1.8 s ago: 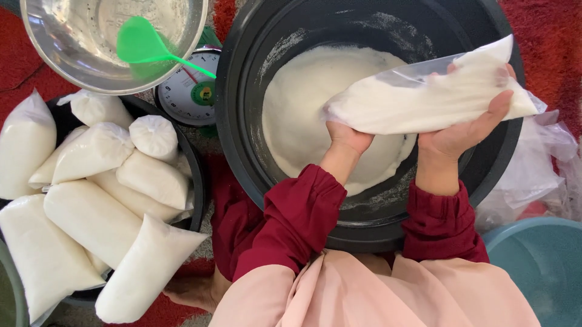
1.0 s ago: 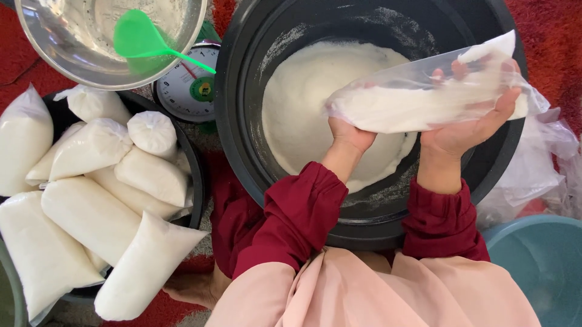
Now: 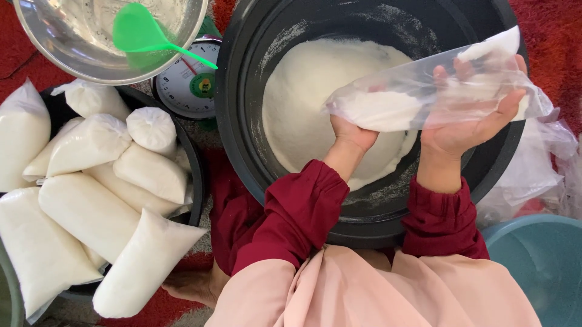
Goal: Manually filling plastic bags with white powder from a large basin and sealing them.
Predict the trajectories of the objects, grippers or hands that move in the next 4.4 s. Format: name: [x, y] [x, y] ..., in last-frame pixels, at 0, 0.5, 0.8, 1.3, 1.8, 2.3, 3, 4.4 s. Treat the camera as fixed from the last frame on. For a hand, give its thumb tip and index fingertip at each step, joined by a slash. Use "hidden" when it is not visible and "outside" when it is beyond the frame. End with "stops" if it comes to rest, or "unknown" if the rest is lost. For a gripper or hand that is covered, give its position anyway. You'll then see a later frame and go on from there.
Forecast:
clear plastic bag of white powder: [433, 90] [434, 88] [432, 86] [432, 82] [408, 81] [381, 113] [393, 93] [422, 65]
left hand: [336, 96]/[358, 81] [338, 97]/[360, 81] [333, 101]/[359, 82] [342, 95]/[370, 89] [358, 102]/[363, 99] [365, 97]/[394, 90] [350, 105]/[356, 101] [332, 105]/[327, 96]
right hand: [519, 97]/[517, 58] [520, 98]/[518, 55] [517, 97]/[518, 55] [497, 93]/[498, 48] [452, 106]/[448, 50] [421, 91]/[429, 87] [434, 91]/[419, 61] [489, 10]/outside

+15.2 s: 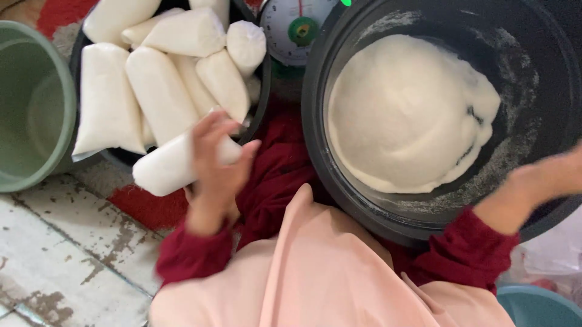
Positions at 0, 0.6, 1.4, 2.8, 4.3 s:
knotted plastic bag of white powder: [184, 162] [200, 157] [399, 95] [449, 89] [443, 92]
left hand: [259, 143]/[237, 122] [193, 180]/[178, 149] [423, 110]/[442, 95] [447, 98]/[449, 82] [444, 90]/[439, 93]
right hand: outside [516, 110]/[547, 102] [389, 147]/[450, 97] [416, 94]/[462, 96] [455, 85]/[453, 85]

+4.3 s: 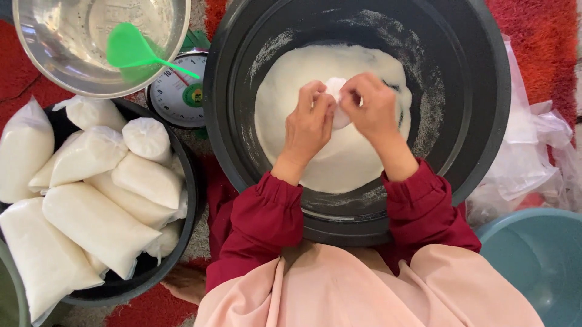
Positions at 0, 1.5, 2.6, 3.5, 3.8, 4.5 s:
left hand: [333, 103]/[332, 106] [335, 111]/[335, 106] [336, 106]/[333, 102] [334, 100]/[339, 94] [326, 96]/[336, 92] [341, 101]/[341, 96]
right hand: [344, 90]/[342, 91] [351, 100]/[356, 82] [345, 105]/[350, 90] [349, 94]/[349, 89] [350, 96]/[350, 81] [371, 95]/[372, 81]

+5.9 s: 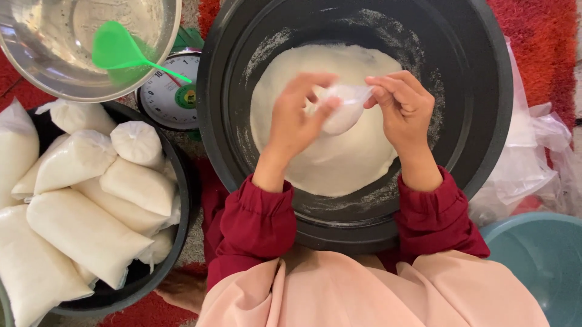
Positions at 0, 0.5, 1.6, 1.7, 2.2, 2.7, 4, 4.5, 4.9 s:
knotted plastic bag of white powder: [340, 109] [340, 112] [337, 112] [337, 112] [338, 113] [338, 114] [346, 76] [371, 69] [378, 73]
left hand: [338, 102]/[337, 81] [345, 107]/[332, 110] [328, 86]/[319, 101] [322, 82]/[315, 96] [322, 81]/[317, 94] [323, 83]/[315, 94] [275, 67]/[307, 82] [272, 92]/[295, 92] [281, 102]/[308, 88]
right hand: [376, 84]/[366, 78] [357, 101]/[359, 99] [355, 109]/[364, 104] [365, 114]/[372, 111] [367, 122]/[376, 115] [371, 107]/[372, 105] [405, 70]/[356, 62] [449, 77]/[409, 48] [442, 70]/[419, 49]

